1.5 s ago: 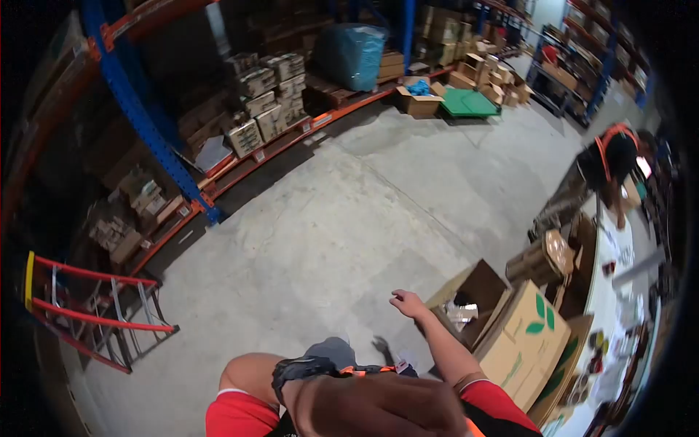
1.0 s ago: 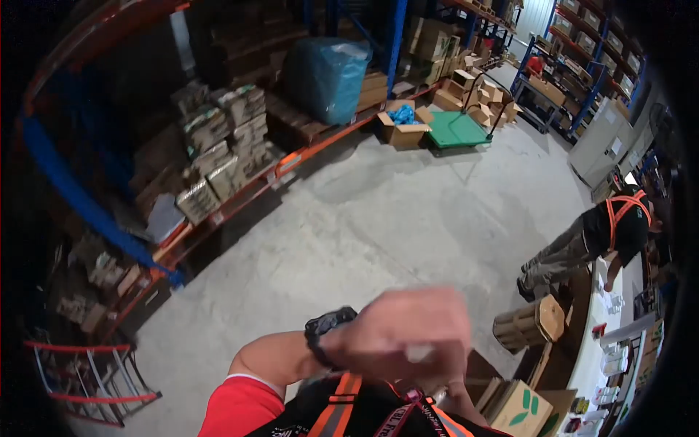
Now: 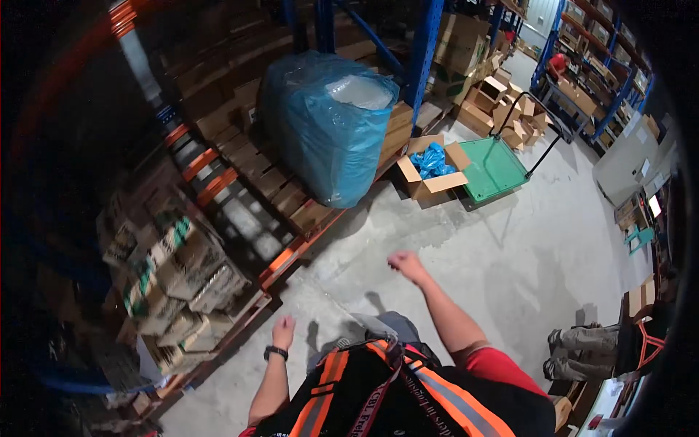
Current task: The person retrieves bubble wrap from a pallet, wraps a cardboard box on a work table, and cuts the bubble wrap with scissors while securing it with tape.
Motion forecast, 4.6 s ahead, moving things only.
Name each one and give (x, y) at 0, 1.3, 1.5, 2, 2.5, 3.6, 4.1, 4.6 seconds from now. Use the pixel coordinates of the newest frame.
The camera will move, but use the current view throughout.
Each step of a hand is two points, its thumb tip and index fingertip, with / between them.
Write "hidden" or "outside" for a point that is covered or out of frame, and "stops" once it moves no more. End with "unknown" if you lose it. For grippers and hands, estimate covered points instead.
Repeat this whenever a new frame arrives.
clear bubble wrap sheet: (358, 92) (358, 92) (355, 89) (357, 56) (474, 86) outside outside hidden
left hand: (292, 322)/(291, 322) (342, 153)/(339, 148) (361, 117)/(358, 109) (345, 116)/(340, 113) (358, 158)/(358, 154) outside outside unknown
right hand: (390, 258)/(391, 264) (371, 70)/(372, 74) (359, 97)/(363, 95) (385, 21)/(380, 26) (559, 102)/(560, 106) outside outside unknown

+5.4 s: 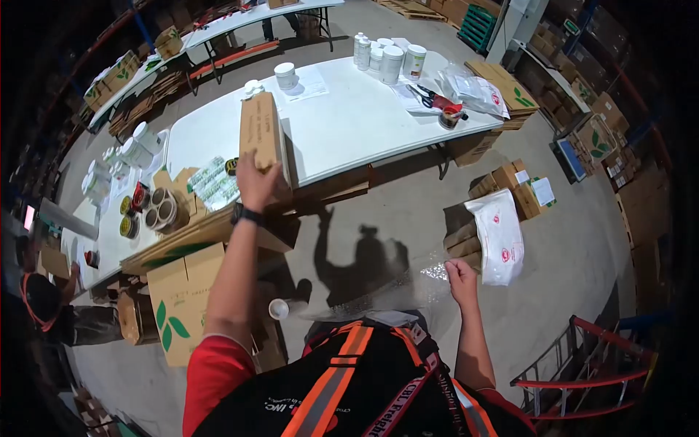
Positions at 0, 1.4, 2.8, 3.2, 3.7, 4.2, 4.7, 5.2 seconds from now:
clear bubble wrap sheet: (399, 290) (415, 145) (361, 139) (361, 143) (364, 134) (364, 139) (362, 148) (374, 145)
Herbalife cardboard box: (264, 140) (358, 119) (358, 119) (358, 119) (358, 119) (358, 122) (363, 131) (363, 131)
yellow-tipped utility knife: hidden (455, 113) (455, 113) (455, 113) (455, 113) (455, 113) (455, 113) (444, 103)
left hand: (279, 168)/(256, 154) (399, 136)/(399, 139) (306, 123)/(308, 127) (305, 125)/(304, 128) (371, 120)/(360, 108) (358, 100)/(343, 90) (380, 117)/(369, 103) (385, 131)/(374, 116)
right hand: (447, 264)/(446, 266) (430, 115)/(429, 115) (407, 106)/(409, 112) (407, 109)/(409, 117) (406, 98)/(406, 94) (392, 130)/(386, 112) (403, 141)/(393, 122) (438, 108)/(442, 102)

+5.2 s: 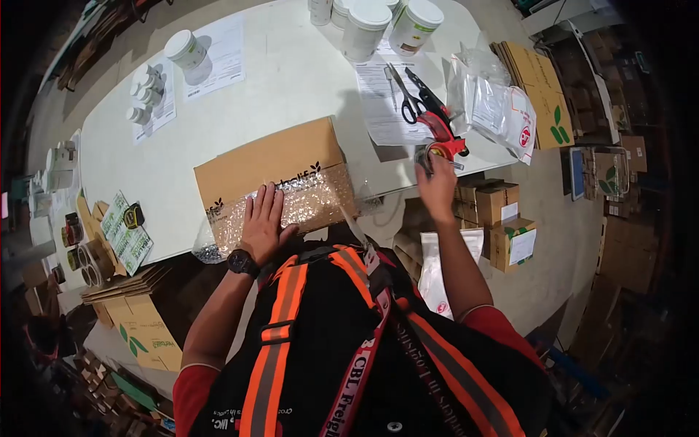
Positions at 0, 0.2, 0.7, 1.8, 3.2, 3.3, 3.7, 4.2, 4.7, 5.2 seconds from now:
clear bubble wrap sheet: (289, 210) (290, 208) (286, 209) (294, 204) (274, 209) stops
red tape dispenser: (440, 144) (439, 146) (432, 154) (388, 128) (309, 187) (355, 172) (368, 162) (358, 179) (399, 160) (385, 125)
strip of clear Herbalife-printed tape: hidden hidden hidden hidden (241, 182) (229, 164) (254, 146) (252, 184) (256, 149) (261, 101)
yellow-tipped utility knife: (435, 143) (429, 135) (414, 112) hidden (383, 117) (383, 117) (383, 117) (383, 117) (383, 117) hidden
left hand: (293, 225)/(279, 192) (294, 224)/(280, 190) (283, 221)/(279, 190) (284, 200)/(286, 167) (216, 155)/(222, 163) (185, 153)/(190, 163) (201, 132)/(206, 140) (190, 177)/(195, 183) (169, 144)/(175, 151) (229, 62)/(205, 64)
right hand: (414, 169)/(427, 154) (444, 156)/(454, 149) (438, 126)/(436, 127) (413, 148)/(387, 134) (324, 190)/(318, 177) (356, 179)/(353, 168) (374, 163)/(383, 157) (372, 175)/(383, 166) (400, 150)/(411, 160) (376, 130)/(385, 121)

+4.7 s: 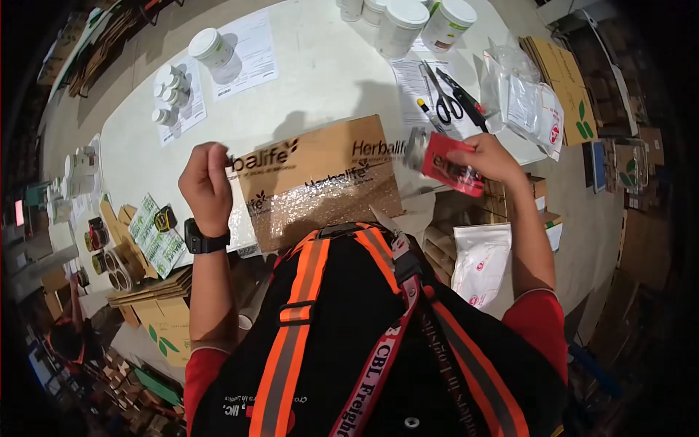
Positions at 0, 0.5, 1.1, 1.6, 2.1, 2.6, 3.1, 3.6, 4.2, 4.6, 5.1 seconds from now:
red tape dispenser: (448, 162) (427, 124) (423, 131) stops
strip of clear Herbalife-printed tape: (317, 153) (375, 119) (301, 169) (313, 190) (315, 188) stops
left hand: (221, 149)/(227, 156) (337, 71)/(305, 69) (202, 163)/(199, 168) (246, 214)/(241, 214) (251, 209)/(249, 217) (253, 207)/(251, 213) (255, 208)/(249, 210) stops
right hand: (452, 153)/(461, 163) (420, 130)/(428, 121) (426, 156)/(413, 157) (391, 171)/(388, 154) (385, 170)/(386, 154) (383, 169)/(387, 152) (380, 175)/(388, 151) (322, 222)/(324, 186) (381, 156)/(382, 156) stops

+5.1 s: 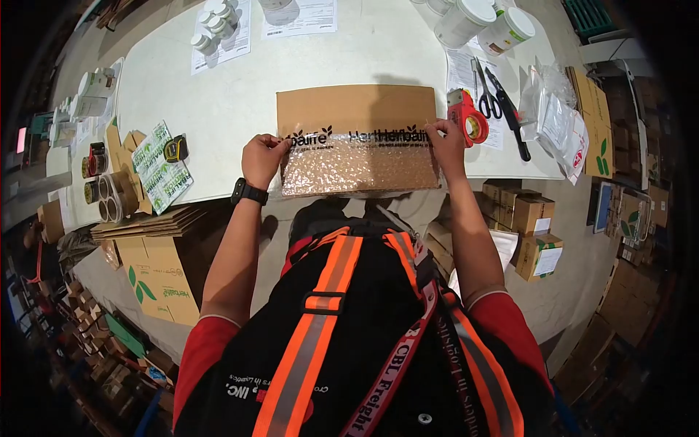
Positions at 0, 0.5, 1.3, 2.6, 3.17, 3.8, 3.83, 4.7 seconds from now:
clear bubble wrap sheet: (358, 166) (358, 166) (359, 168) (371, 164) (367, 163) (359, 105) (360, 109) (348, 136)
Herbalife cardboard box: (357, 138) (357, 138) (358, 137) (361, 119) (355, 111) (349, 93) (350, 100) (345, 119)
left hand: (288, 141)/(279, 146) (285, 143)/(266, 148) (344, 141)/(320, 105) (393, 150)/(382, 98) (390, 143)/(380, 86) (359, 58)/(345, 40) (358, 64)/(344, 46) (249, 162)/(255, 175)
right hand: (428, 127)/(433, 127) (430, 127)/(438, 124) (399, 157)/(411, 139) (463, 155)/(463, 148) (481, 169)/(500, 153) (428, 135)/(426, 139) (427, 138)/(425, 142) (429, 135)/(435, 150)

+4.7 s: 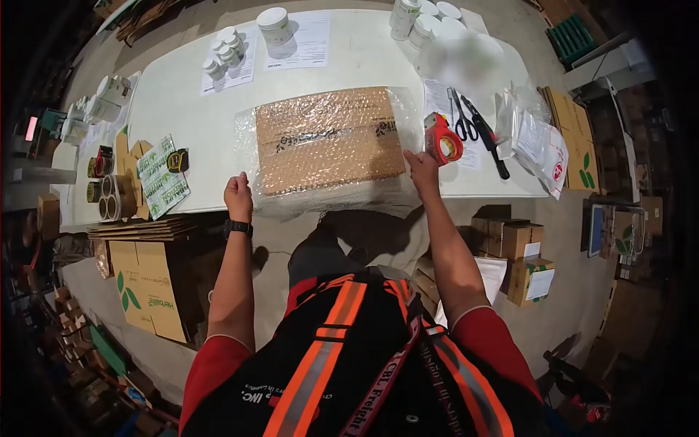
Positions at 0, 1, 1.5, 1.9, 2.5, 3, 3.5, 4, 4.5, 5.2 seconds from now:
clear bubble wrap sheet: (330, 153) (319, 140) (332, 166) (327, 172) (344, 108) (342, 109) (326, 85) (323, 125) (325, 131) (292, 135)
Herbalife cardboard box: (329, 140) (323, 139) (332, 164) (334, 169) (335, 105) (334, 106) (323, 84) (322, 124) (315, 125) (306, 126)
left hand: (242, 172)/(246, 185) (270, 123)/(256, 111) (359, 140)/(345, 110) (363, 221)/(356, 175) (352, 93)/(347, 72) (351, 127)/(351, 76) (339, 50)/(329, 40) (343, 129)/(339, 99) unknown
right hand: (404, 153)/(411, 167) (339, 176)/(335, 143) (348, 232)/(346, 223) (356, 213)/(346, 209) (358, 159)/(354, 141) (366, 169)/(368, 155) (405, 174)/(403, 170) (422, 162)/(420, 161) (388, 125)/(390, 116) (327, 155)/(324, 127)

